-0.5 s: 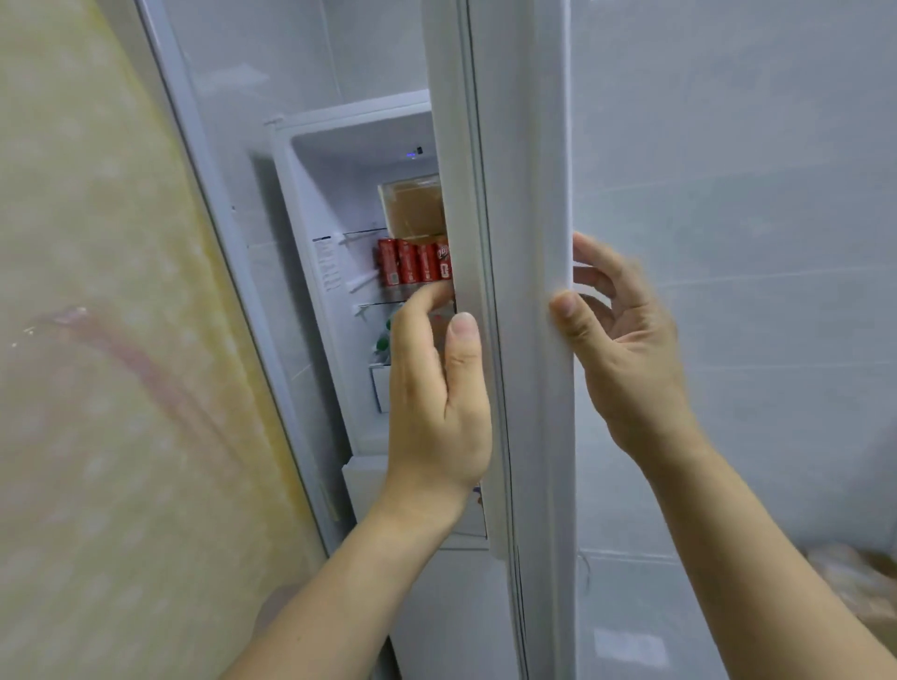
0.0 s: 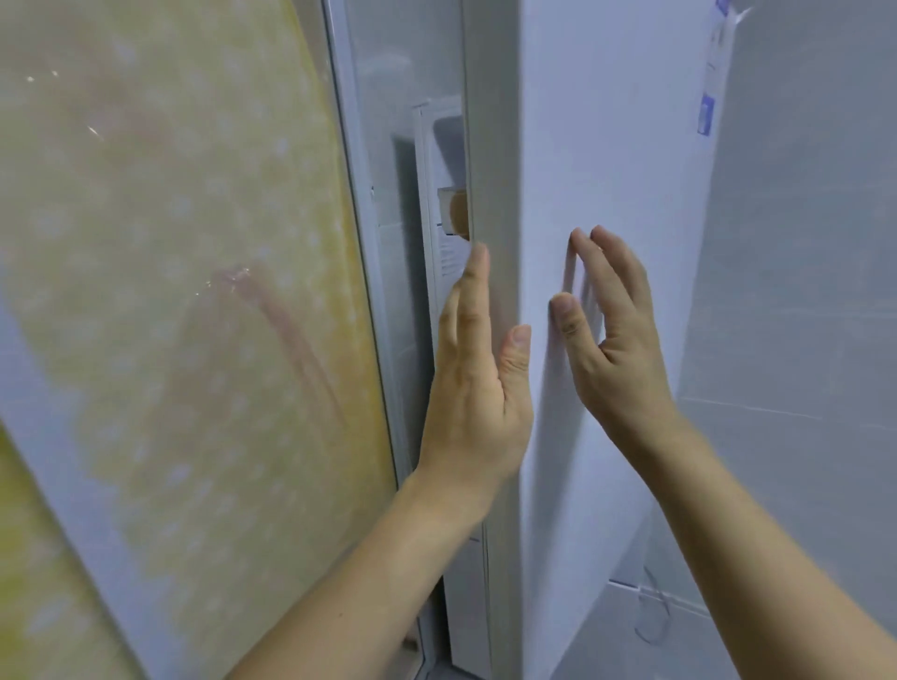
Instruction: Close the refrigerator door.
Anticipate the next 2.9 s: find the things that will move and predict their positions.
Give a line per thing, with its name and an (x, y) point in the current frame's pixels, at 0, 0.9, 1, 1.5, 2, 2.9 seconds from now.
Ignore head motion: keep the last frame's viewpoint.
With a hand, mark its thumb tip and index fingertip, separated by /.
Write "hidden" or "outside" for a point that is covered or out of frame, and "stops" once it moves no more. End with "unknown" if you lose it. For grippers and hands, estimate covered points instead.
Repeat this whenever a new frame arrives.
white refrigerator door: (596, 308) (535, 252) (530, 249) (524, 231) (536, 229) (535, 252)
left hand: (521, 321)/(474, 245) (428, 307)/(384, 258) (435, 300)/(387, 257) (459, 276)/(392, 234) (462, 266)/(404, 227) (461, 261)/(429, 240)
right hand: (561, 293)/(579, 237) (490, 278)/(500, 231) (488, 276)/(498, 231) (500, 264)/(511, 224) (498, 260)/(505, 223) (504, 258)/(509, 224)

